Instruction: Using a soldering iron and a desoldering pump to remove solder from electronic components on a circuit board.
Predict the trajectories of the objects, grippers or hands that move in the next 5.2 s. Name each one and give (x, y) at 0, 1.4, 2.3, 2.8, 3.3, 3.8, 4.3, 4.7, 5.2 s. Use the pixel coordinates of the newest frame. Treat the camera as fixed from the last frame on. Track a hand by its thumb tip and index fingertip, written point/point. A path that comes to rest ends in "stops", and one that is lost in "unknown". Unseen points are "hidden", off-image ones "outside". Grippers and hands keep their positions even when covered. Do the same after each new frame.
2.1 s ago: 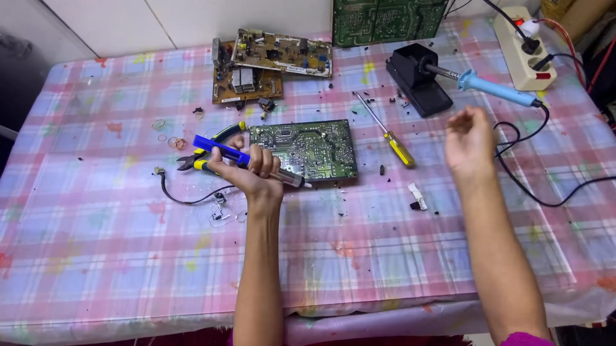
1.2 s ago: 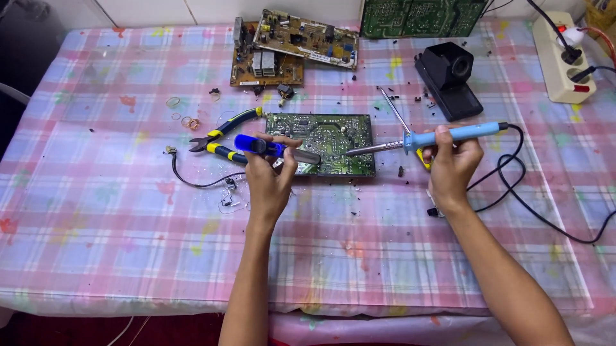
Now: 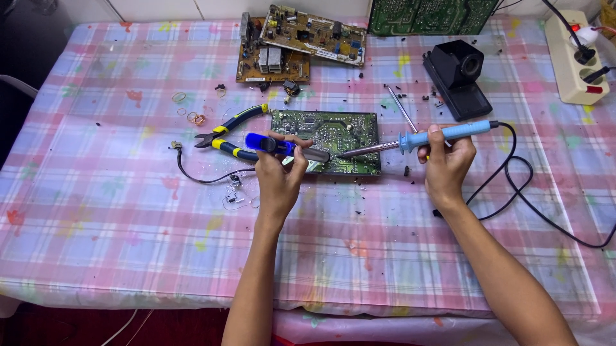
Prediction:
blue and grey desoldering pump: (288, 148) (292, 150) (289, 151) (288, 151) (302, 156) (301, 155) (301, 154) (303, 156) (308, 160)
light blue soldering iron: (415, 140) (414, 148) (421, 141) (426, 141) (424, 140) (426, 141) (427, 142) (425, 141) (428, 147)
left hand: (299, 148)/(284, 138) (302, 150)/(287, 141) (302, 151)/(287, 142) (299, 150)/(284, 142) (316, 155)/(300, 146) (315, 155)/(300, 145) (312, 154)/(298, 145) (318, 155)/(303, 146) (325, 158)/(311, 147)
right hand: (434, 123)/(432, 132) (429, 133)/(428, 142) (439, 124)/(436, 134) (443, 124)/(442, 131) (440, 124)/(438, 131) (444, 122)/(440, 131) (444, 122)/(440, 133) (439, 123)/(439, 132) (443, 132)/(441, 140)

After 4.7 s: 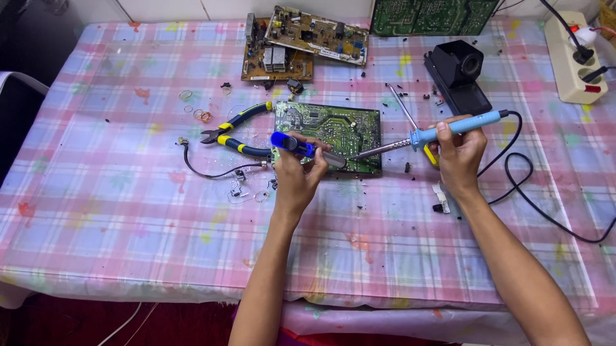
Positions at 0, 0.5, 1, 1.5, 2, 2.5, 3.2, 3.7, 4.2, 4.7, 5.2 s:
blue and grey desoldering pump: (308, 150) (313, 153) (302, 146) (316, 153) (308, 149) (293, 151) (294, 147) (295, 146) (295, 147) (312, 153) (310, 151)
left hand: (322, 149)/(308, 140) (329, 151)/(316, 141) (319, 145)/(305, 136) (332, 155)/(319, 144) (327, 150)/(313, 138) (307, 145)/(297, 142) (308, 149)/(299, 138) (309, 149)/(300, 138) (311, 149)/(299, 138) (329, 159)/(318, 145) (326, 155)/(316, 146)
right hand: (440, 119)/(439, 128) (444, 128)/(442, 136) (444, 131)/(443, 141) (444, 129)/(442, 137) (443, 133)/(444, 138) (445, 131)/(444, 138) (445, 131)/(440, 139) (445, 130)/(441, 140) (445, 130)/(443, 140) stops

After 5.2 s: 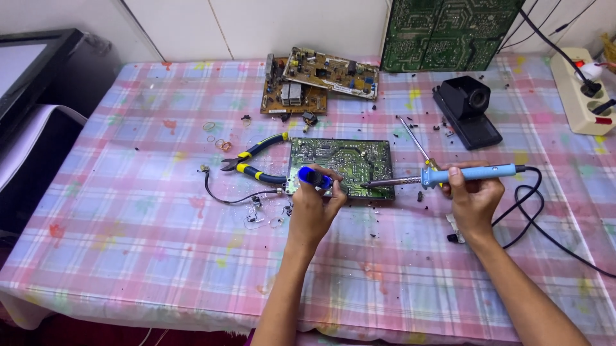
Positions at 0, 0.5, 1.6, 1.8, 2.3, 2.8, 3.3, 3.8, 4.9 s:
blue and grey desoldering pump: (322, 181) (323, 181) (297, 183) (305, 181) (331, 190) (321, 187) (326, 193) (326, 188) (321, 190)
light blue soldering iron: (439, 177) (438, 177) (440, 179) (449, 174) (450, 175) (452, 177) stops
left hand: (338, 185)/(329, 176) (339, 182)/(327, 171) (313, 181)/(302, 173) (321, 180)/(308, 172) (346, 190)/(335, 183) (337, 186)/(326, 178) (340, 194)/(327, 185) (341, 193)/(330, 180) (336, 193)/(325, 182)
right hand: (453, 166)/(453, 170) (450, 165)/(451, 170) (454, 170)/(456, 182) (465, 162)/(465, 168) (468, 163)/(467, 169) (470, 165)/(469, 171) (468, 164)/(462, 173) (466, 166)/(468, 175) (470, 165)/(461, 178)

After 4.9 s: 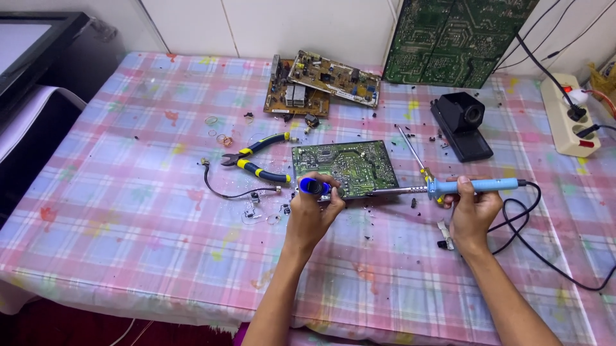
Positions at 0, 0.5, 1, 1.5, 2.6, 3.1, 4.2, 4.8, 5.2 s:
blue and grey desoldering pump: (322, 188) (325, 190) (327, 189) (326, 189) (326, 188) (339, 192) (316, 184) stops
light blue soldering iron: (444, 188) (443, 187) (443, 186) (445, 184) (443, 185) (458, 181) (427, 186) (433, 185) (432, 185)
left hand: (336, 193)/(327, 181) (337, 189)/(328, 179) (342, 189)/(331, 178) (339, 189)/(330, 179) (339, 189)/(329, 176) (352, 195)/(342, 184) (331, 185)/(321, 175) stops
right hand: (462, 175)/(454, 187) (459, 173)/(458, 181) (458, 174)/(457, 179) (461, 174)/(461, 178) (458, 175)/(456, 179) (479, 170)/(474, 181) (442, 173)/(441, 180) stops

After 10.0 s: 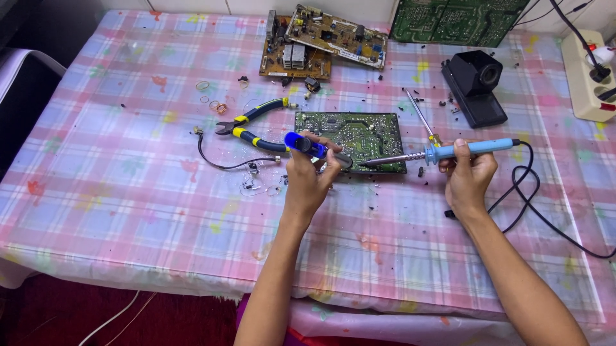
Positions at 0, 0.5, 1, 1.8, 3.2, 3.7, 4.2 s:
light blue soldering iron: (441, 153) (442, 153) (443, 153) (447, 152) (472, 145) (573, 93) (553, 93)
right hand: (459, 138)/(457, 145) (460, 138)/(458, 146) (462, 139)/(459, 146) (467, 139)/(464, 146) (491, 134)/(489, 141) (596, 91)/(591, 97) (575, 88)/(572, 90)

